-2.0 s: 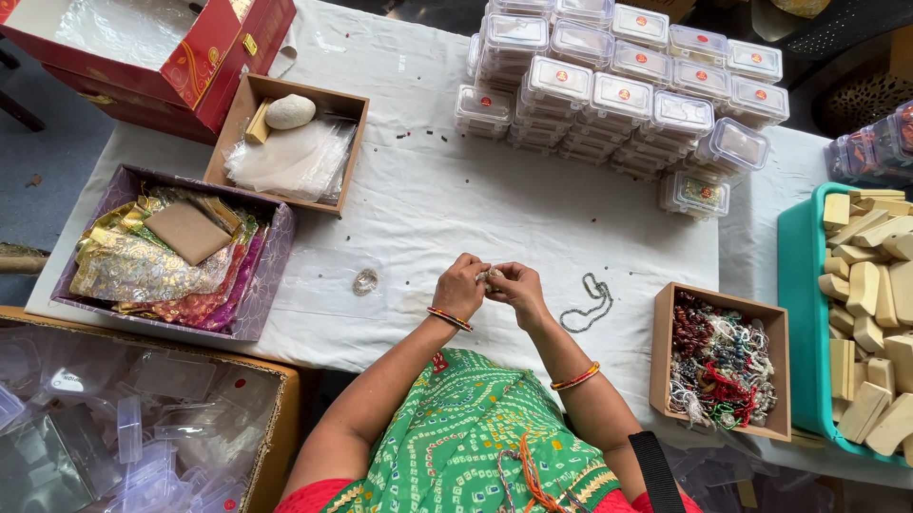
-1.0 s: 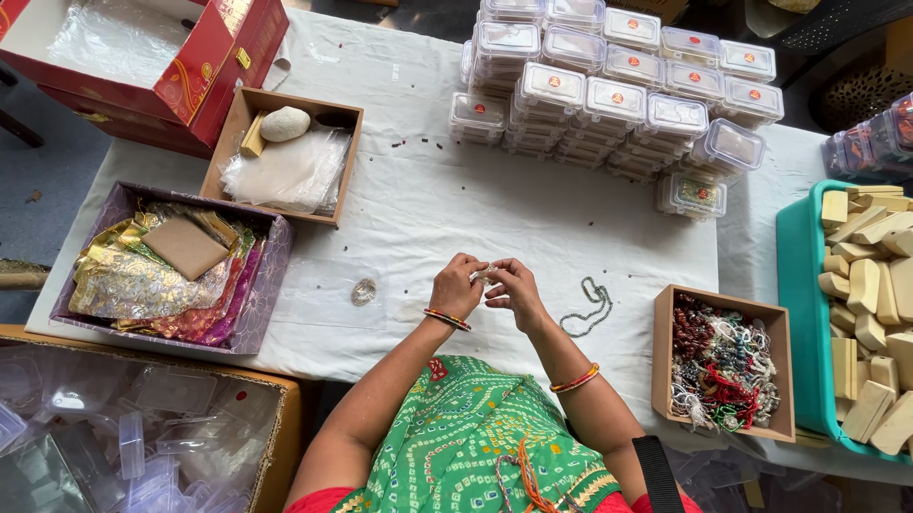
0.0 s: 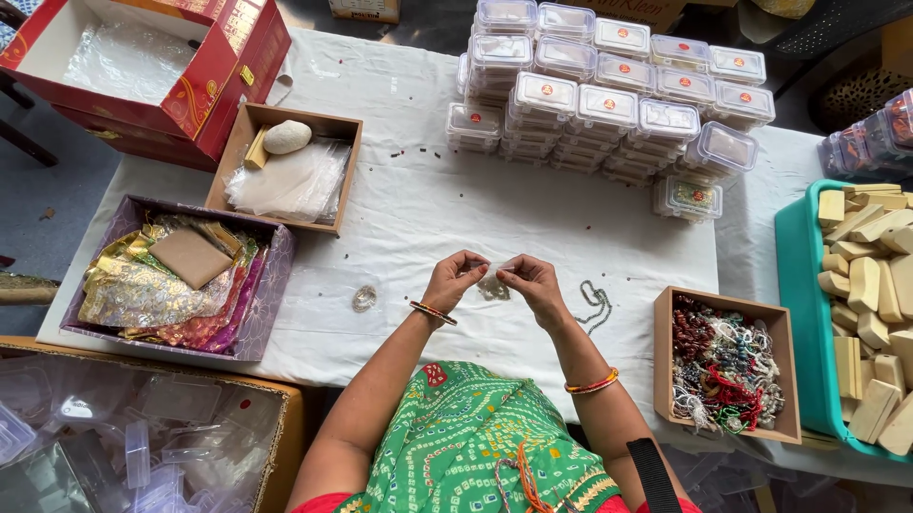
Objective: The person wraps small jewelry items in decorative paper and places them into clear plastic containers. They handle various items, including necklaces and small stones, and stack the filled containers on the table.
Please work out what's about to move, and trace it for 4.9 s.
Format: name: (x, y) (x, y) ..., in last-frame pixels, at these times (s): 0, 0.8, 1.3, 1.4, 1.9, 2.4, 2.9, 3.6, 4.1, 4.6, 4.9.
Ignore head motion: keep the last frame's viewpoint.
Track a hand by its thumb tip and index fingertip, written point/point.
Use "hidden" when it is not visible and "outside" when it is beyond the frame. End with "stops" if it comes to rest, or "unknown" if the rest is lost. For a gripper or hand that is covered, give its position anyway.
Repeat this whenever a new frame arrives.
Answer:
small clear plastic bag with beaded jewelry: (494, 284) (493, 283) (493, 283) (494, 283) (484, 280) (484, 276) (473, 277) (485, 292) (489, 290) (485, 294) (480, 285)
white and gold patterned pouch: (146, 296) (146, 296) (146, 296) (146, 296) (146, 296) (146, 296) (146, 296) (146, 296) (163, 289) (54, 161) (381, 203)
left hand: (486, 269)/(487, 266) (492, 274)/(492, 275) (489, 274)/(490, 271) (487, 273)/(489, 270) (472, 264)/(479, 267) (490, 284)/(484, 264) (474, 276)/(469, 255) (286, 268)/(268, 255) (119, 279)/(91, 280) (114, 179)/(106, 202) (372, 216)/(372, 198)
right hand: (501, 274)/(500, 267) (505, 274)/(504, 273) (501, 274)/(499, 273) (501, 274)/(498, 270) (497, 282)/(489, 273) (492, 283)/(489, 272) (483, 274)/(479, 263) (481, 289)/(479, 285) (489, 280)/(487, 280) (490, 284)/(486, 282) (488, 281)/(484, 274)

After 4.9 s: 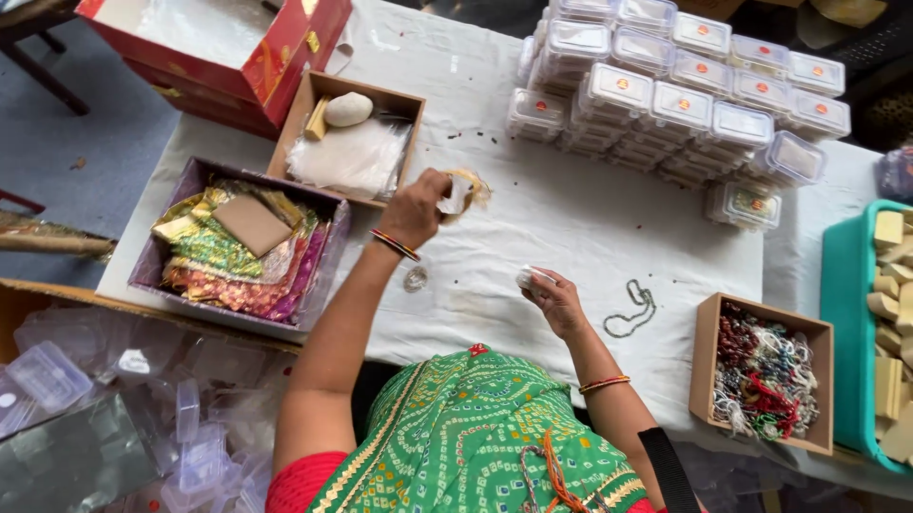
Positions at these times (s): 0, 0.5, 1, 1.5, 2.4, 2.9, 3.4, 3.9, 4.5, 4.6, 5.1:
white and gold patterned pouch: (462, 194) (519, 240) (510, 252) (503, 264) (529, 238) (518, 257) (526, 261) (527, 253) (558, 283) (558, 280) (537, 256)
left hand: (439, 203)/(444, 187) (494, 242)/(515, 227) (496, 238)/(505, 239) (469, 245)/(463, 207) (488, 253)/(493, 247) (469, 242)/(478, 241) (487, 254)/(492, 241) (476, 235)/(485, 242) (509, 257)/(519, 259) (507, 252)/(520, 255) (524, 277)/(529, 255)
right hand: (538, 276)/(532, 269) (524, 253)/(525, 234) (508, 272)/(520, 257) (515, 255)/(510, 239) (564, 240)/(569, 218) (565, 242)/(559, 232) (571, 251)/(567, 232) (579, 250)/(574, 245) (533, 274)/(532, 255) (537, 269)/(539, 259) (545, 249)/(543, 241)

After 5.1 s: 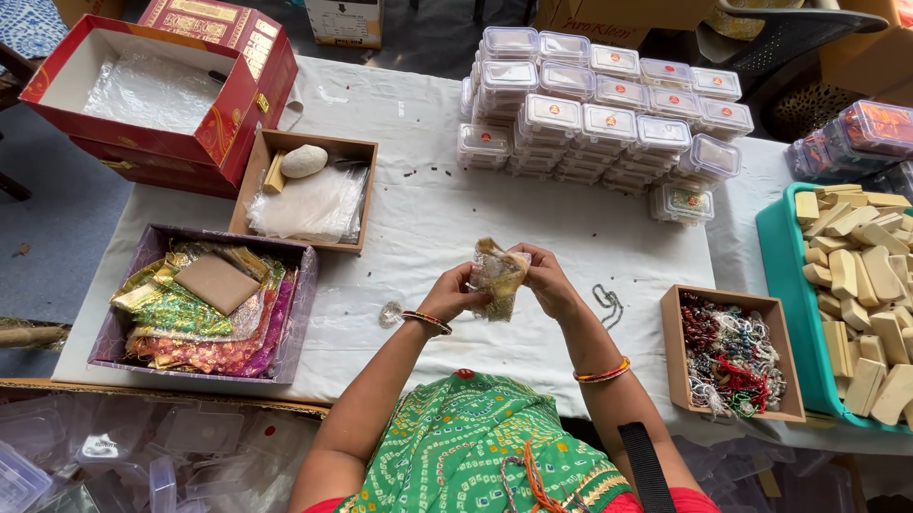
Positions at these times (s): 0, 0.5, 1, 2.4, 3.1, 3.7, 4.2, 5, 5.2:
white and gold patterned pouch: (498, 276) (492, 263) (489, 261) (489, 287) (492, 288) (496, 276) (529, 288) (519, 296) (521, 296)
left hand: (490, 298)/(492, 276) (487, 284)/(490, 272) (480, 279)/(484, 265) (479, 279)/(481, 271) (484, 283)/(483, 279) (493, 289)/(487, 274) (501, 318)/(517, 296) (291, 476)/(249, 483) (291, 499)/(252, 500)
right hand: (505, 268)/(502, 262) (499, 272)/(494, 264) (506, 268)/(501, 263) (500, 278)/(494, 272) (504, 285)/(503, 280) (521, 283)/(528, 266) (536, 285)/(531, 279) (530, 290)/(527, 282) (530, 290)/(526, 282)

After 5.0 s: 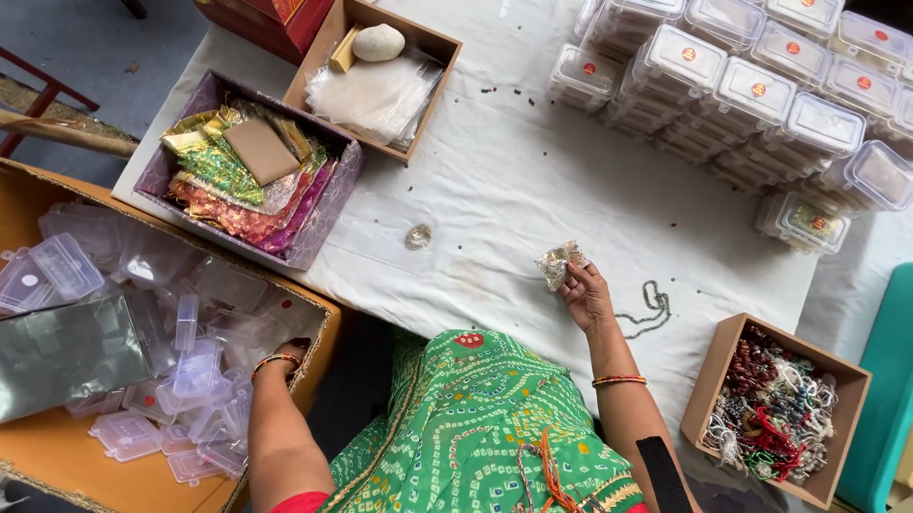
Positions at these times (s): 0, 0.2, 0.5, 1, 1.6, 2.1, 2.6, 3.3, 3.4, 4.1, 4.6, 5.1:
white and gold patterned pouch: (561, 264) (562, 264) (565, 265) (563, 263) (569, 264) (571, 266) (529, 273) (518, 283) (521, 281) (522, 287) hidden hidden
clear plastic container with red sticker: hidden hidden hidden (210, 339) (440, 245) (520, 267) (528, 265) (528, 266) (528, 266) (521, 284) (514, 296) (554, 266)
left hand: (301, 341)/(267, 332) (296, 359)/(267, 347) (275, 382)/(259, 371) (172, 338)/(172, 345) (405, 221)/(410, 196) (520, 231)/(532, 204) (518, 271)/(519, 253) (509, 286)/(519, 274) (510, 284)/(518, 275) (509, 296)/(495, 237) (494, 297)/(514, 284) (543, 266)/(556, 240)
right hand: (573, 262)/(575, 253) (574, 262)/(574, 252) (577, 264)/(578, 256) (573, 263)/(574, 254) (581, 264)/(583, 255) (582, 269)/(587, 255) (530, 284)/(534, 262) (522, 292)/(530, 280) (525, 292)/(529, 279) (534, 295)/(555, 265) (527, 313)/(531, 286) (567, 282)/(575, 248)

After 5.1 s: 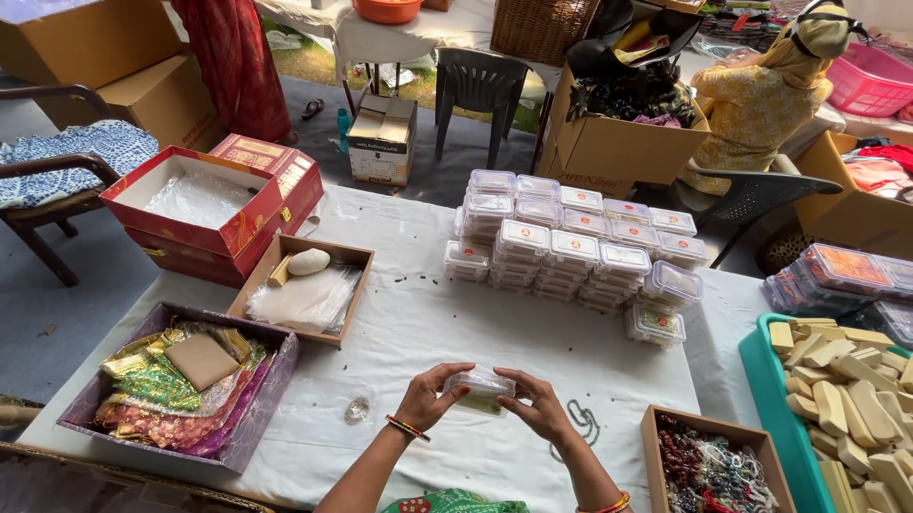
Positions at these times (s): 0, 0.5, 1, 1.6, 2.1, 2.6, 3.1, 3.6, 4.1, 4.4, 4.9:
clear plastic container with red sticker: (479, 389) (479, 400) (457, 380) (427, 307) (434, 302) (460, 245) (473, 238) stops
thin beaded necklace: hidden hidden hidden hidden hidden hidden hidden hidden hidden (765, 501) (741, 406)
left hand: (470, 390)/(474, 366) (468, 403)/(471, 380) (451, 393)/(431, 351) (426, 314)/(413, 291) (434, 309)/(433, 293) (430, 385)/(431, 347) (420, 388)/(431, 355) (424, 387)/(432, 353) (425, 397)/(428, 353) (423, 401)/(425, 357) (496, 399)/(495, 368)
right hand: (496, 402)/(494, 371) (494, 411)/(491, 382) (469, 388)/(452, 355) (431, 321)/(425, 298) (442, 308)/(444, 292) (462, 263)/(460, 250) (476, 252)/(473, 245) (517, 323)/(522, 305) (767, 476)/(785, 491) (774, 488)/(776, 481) (744, 372)/(748, 362)

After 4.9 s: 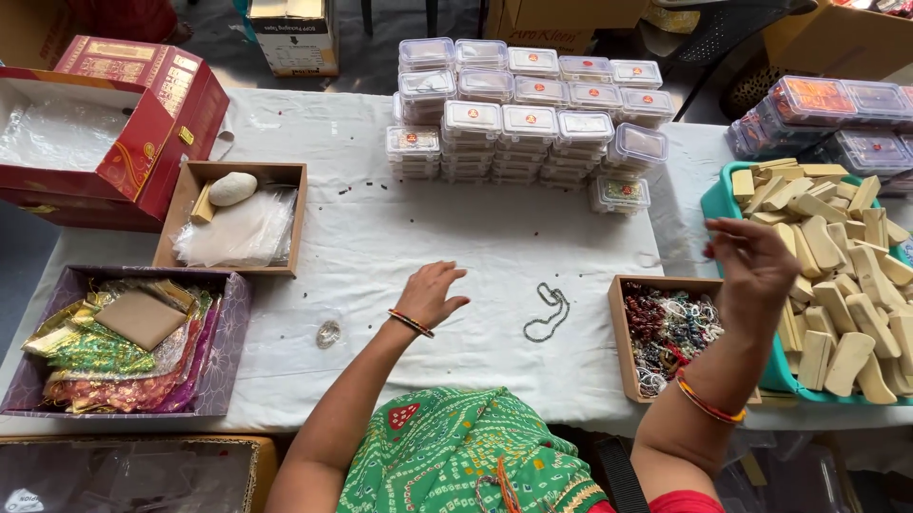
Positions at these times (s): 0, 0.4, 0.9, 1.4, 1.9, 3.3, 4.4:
thin beaded necklace: (712, 271) (490, 285) (445, 276) (460, 290) (469, 294) (452, 289) (457, 288)
left hand: (467, 302)/(462, 271) (489, 260)/(486, 260) (450, 253)/(453, 246) (459, 259)/(470, 256) (459, 271)/(468, 275) (457, 295)/(452, 292) (455, 288)/(461, 288)
right hand: (716, 236)/(721, 226) (519, 242)/(513, 233) (453, 294)/(456, 289) (462, 278)/(451, 283) (476, 266)/(470, 270) (463, 290)/(464, 286) (462, 287)/(455, 273)

